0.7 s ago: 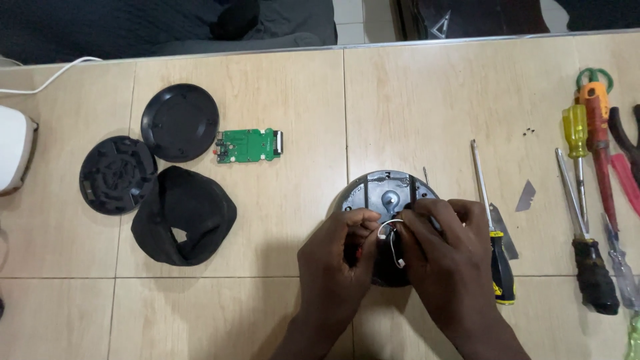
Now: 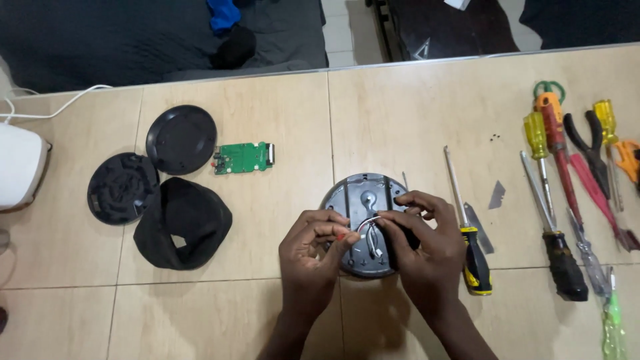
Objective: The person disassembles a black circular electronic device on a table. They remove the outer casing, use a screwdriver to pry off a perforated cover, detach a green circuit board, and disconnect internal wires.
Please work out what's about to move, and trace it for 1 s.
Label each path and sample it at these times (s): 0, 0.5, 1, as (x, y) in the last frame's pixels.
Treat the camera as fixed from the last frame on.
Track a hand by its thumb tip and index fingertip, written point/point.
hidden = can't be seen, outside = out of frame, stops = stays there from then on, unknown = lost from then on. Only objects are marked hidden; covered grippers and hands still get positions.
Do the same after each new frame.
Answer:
left hand: (354, 233)/(349, 235) (360, 240)/(357, 238) (372, 240)/(367, 233)
right hand: (384, 218)/(381, 211) (386, 217)/(380, 204) (397, 239)/(387, 204)

